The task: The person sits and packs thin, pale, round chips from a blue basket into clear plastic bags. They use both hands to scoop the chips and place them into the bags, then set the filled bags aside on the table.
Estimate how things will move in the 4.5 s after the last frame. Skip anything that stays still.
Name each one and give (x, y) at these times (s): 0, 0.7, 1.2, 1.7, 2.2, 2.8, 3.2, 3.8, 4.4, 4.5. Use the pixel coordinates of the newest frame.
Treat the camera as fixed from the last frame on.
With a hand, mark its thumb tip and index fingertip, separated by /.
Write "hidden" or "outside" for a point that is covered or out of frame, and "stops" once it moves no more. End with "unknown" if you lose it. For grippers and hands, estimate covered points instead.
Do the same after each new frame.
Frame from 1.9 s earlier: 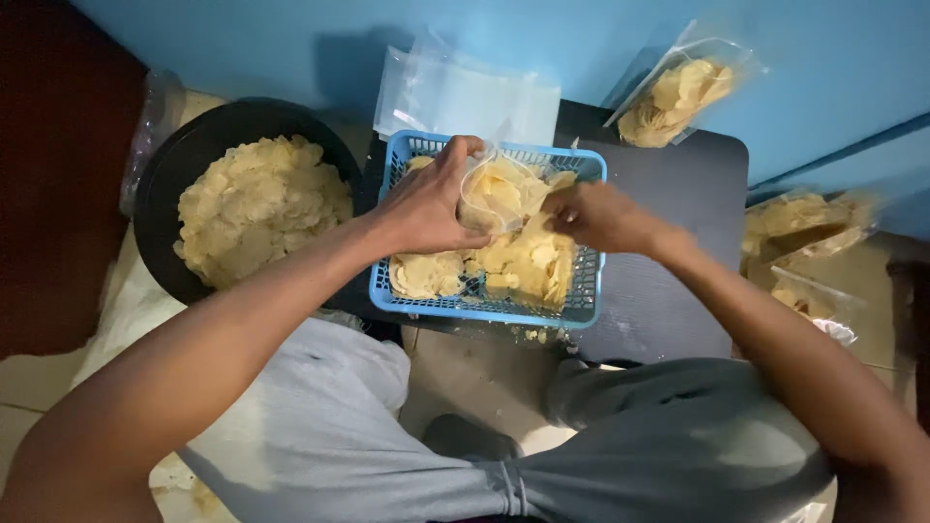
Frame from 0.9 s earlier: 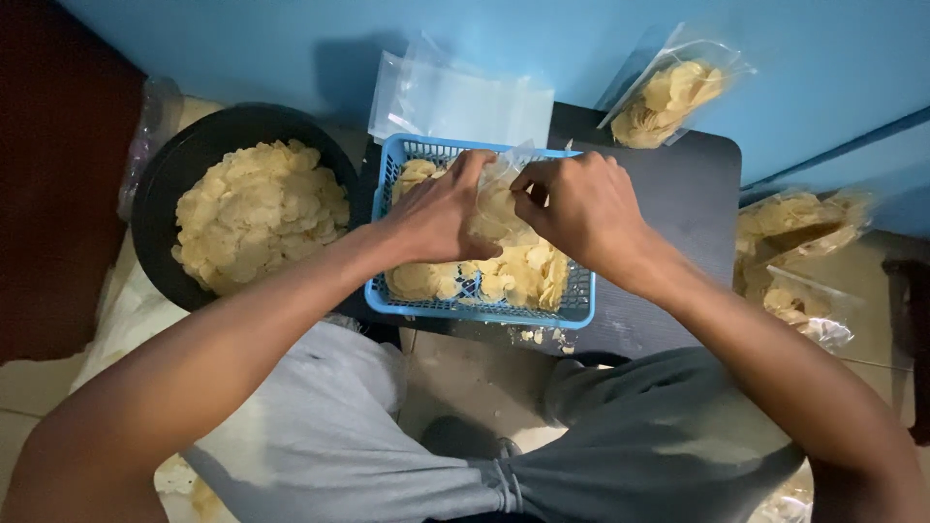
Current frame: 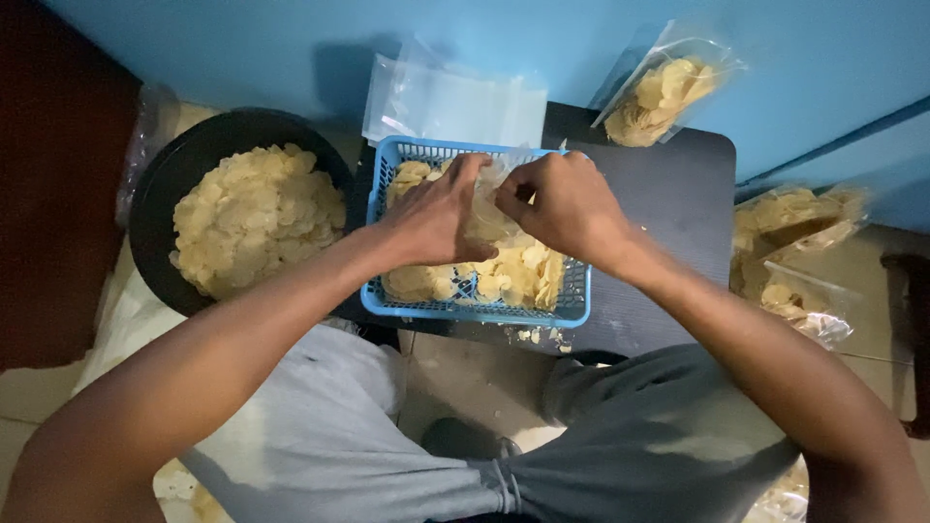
small handful of chips: hidden hidden hidden hidden hidden (562, 129) (508, 176) hidden hidden hidden
left hand: (492, 245)/(493, 161) (493, 252)/(495, 164) (484, 232)/(468, 151) (483, 238)/(471, 151) (485, 233)/(471, 155) (484, 235)/(475, 151) (493, 238)/(481, 155) (491, 238)/(482, 155) (495, 237)/(479, 148) (497, 235)/(476, 146)
right hand: (503, 197)/(509, 204) (513, 207)/(509, 213) (548, 221)/(549, 214) (524, 232)/(532, 228) (527, 229)/(531, 219) (564, 126)/(581, 135) (518, 186)/(532, 176) (524, 186)/(524, 177) (519, 188)/(493, 190) (504, 180)/(502, 183)

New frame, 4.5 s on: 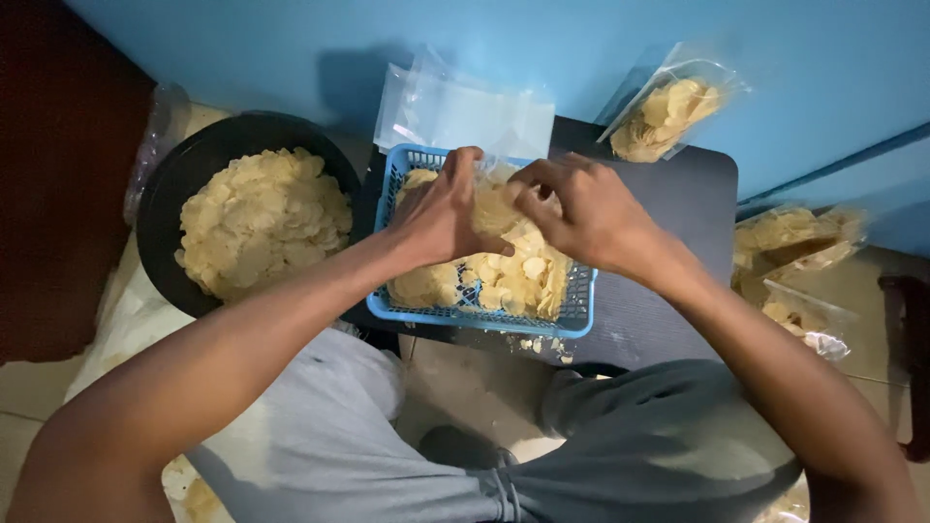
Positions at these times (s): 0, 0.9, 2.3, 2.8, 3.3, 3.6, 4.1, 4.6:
clear plastic bag of chips: (497, 205) (531, 165) (609, 219) (586, 236) (584, 249) (601, 198) (653, 184) (771, 159)
left hand: (503, 244)/(485, 157) (531, 216)/(486, 129) (553, 264)/(549, 231) (535, 273)/(540, 233) (551, 287)/(547, 253) (565, 244)/(556, 201) (605, 219)/(600, 192) (630, 228)/(624, 161)
right hand: (513, 190)/(511, 193) (561, 149)/(565, 145) (618, 230)/(611, 200) (593, 248)/(585, 235) (585, 269)/(593, 263) (632, 180)/(750, 102) (551, 223)/(671, 135) (642, 194)/(762, 123)

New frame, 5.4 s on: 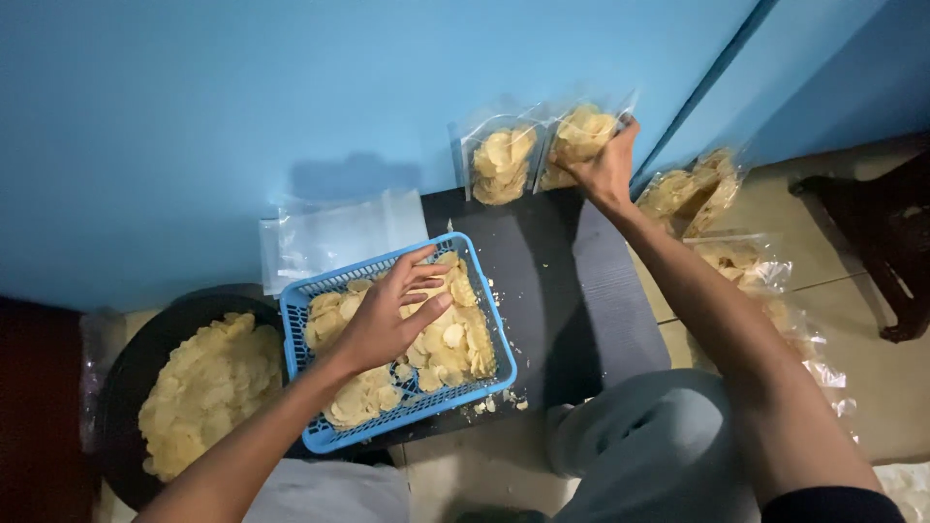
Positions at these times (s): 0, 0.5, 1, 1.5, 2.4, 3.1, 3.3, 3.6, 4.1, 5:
clear plastic bag of chips: (580, 142) (578, 141) (555, 151) stops
empty clear plastic bag: hidden hidden hidden (311, 222) (309, 236) (356, 269) (349, 257) (382, 237) (370, 252) (358, 230)
left hand: (448, 298)/(434, 247) (439, 300)/(429, 247) (433, 294)/(415, 244) (265, 217)/(234, 197) (221, 261)/(214, 247) (396, 294)/(373, 284) (387, 285)/(378, 276) (374, 292)/(376, 273) (366, 308)/(363, 288) (400, 300)/(399, 274)
right hand: (552, 155)/(622, 114) (544, 164)/(644, 112) (551, 188)/(648, 124) (503, 253)/(520, 225) (402, 204)/(412, 204) (387, 293)/(393, 279) (390, 300)/(395, 289) (400, 295)/(391, 281) (400, 305)/(386, 302) (415, 297)/(405, 283)

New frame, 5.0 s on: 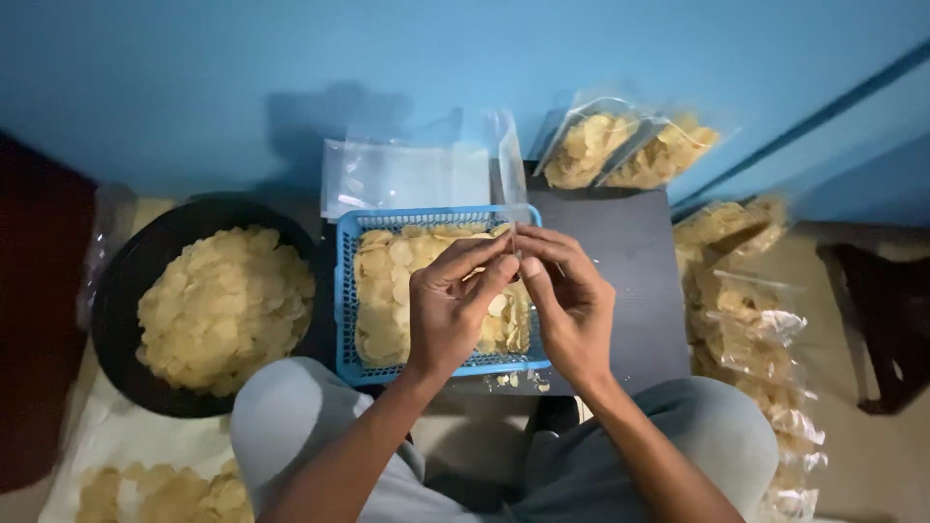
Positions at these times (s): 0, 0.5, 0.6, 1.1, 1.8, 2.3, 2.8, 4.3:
empty clear plastic bag: (510, 177) (471, 192) (470, 190) (468, 183) (466, 180) (466, 182) (463, 200) (458, 189)
left hand: (509, 258)/(510, 233) (484, 249)/(481, 231) (484, 248)/(481, 229) (495, 256)/(479, 225) (492, 251)/(480, 220) (486, 252)/(480, 223) (491, 258)/(492, 250) (459, 236)/(455, 247)
right hand: (523, 260)/(515, 243) (502, 263)/(493, 238) (505, 258)/(491, 236) (499, 265)/(491, 236) (503, 258)/(490, 230) (505, 259)/(494, 233) (489, 266)/(495, 236) (506, 222)/(500, 221)

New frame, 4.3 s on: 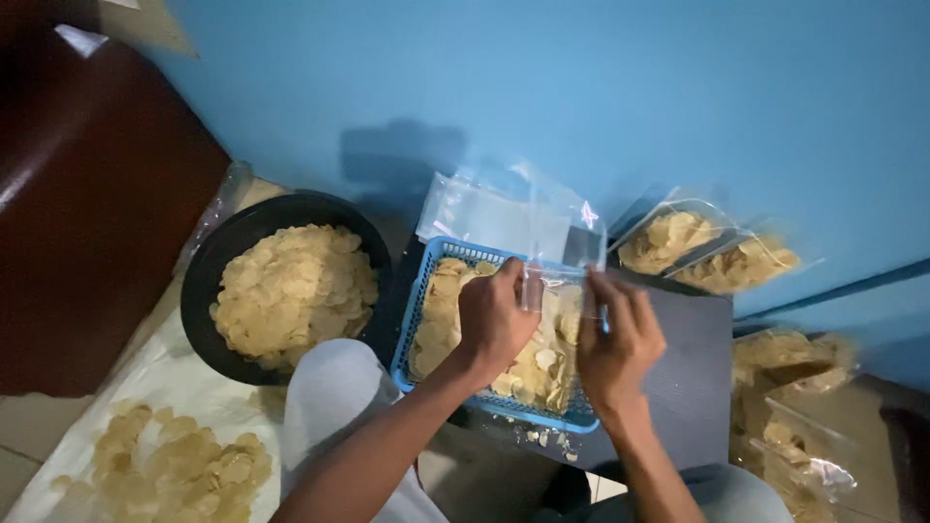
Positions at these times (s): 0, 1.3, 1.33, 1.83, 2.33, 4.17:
empty clear plastic bag: (559, 240) (552, 238) (563, 245) (594, 293) (583, 325) (643, 331)
left hand: (538, 283)/(530, 292) (541, 290)/(541, 289) (546, 294)/(543, 292) (570, 369)/(563, 372) (551, 312)/(527, 243) (598, 403)/(585, 402)
right hand: (593, 280)/(588, 277) (554, 331)/(546, 296) (552, 333)/(545, 293) (596, 291)/(616, 229) (593, 299)/(562, 250) (645, 268)/(629, 273)

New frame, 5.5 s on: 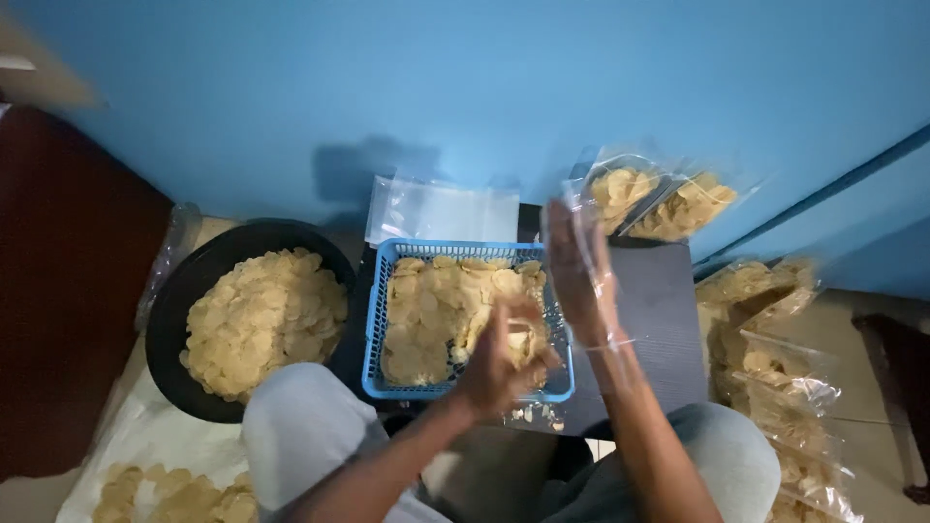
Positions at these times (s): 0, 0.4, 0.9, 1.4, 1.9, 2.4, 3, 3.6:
empty clear plastic bag: (589, 283) (486, 302) (471, 253) (445, 235) (406, 225) (387, 225) (367, 228) (440, 245)
left hand: (556, 352)/(539, 319) (452, 240)/(443, 229) (485, 273)/(487, 247) (468, 277)/(484, 240) (426, 253)/(448, 224) (373, 246)/(428, 224) (352, 247)/(409, 223) (450, 266)/(486, 257)
right hand: (592, 229)/(563, 196) (474, 312)/(460, 275) (493, 312)/(495, 244) (515, 282)/(501, 248) (513, 298)/(488, 281) (500, 373)/(525, 310) (519, 294)/(513, 258) (501, 275)/(504, 256)

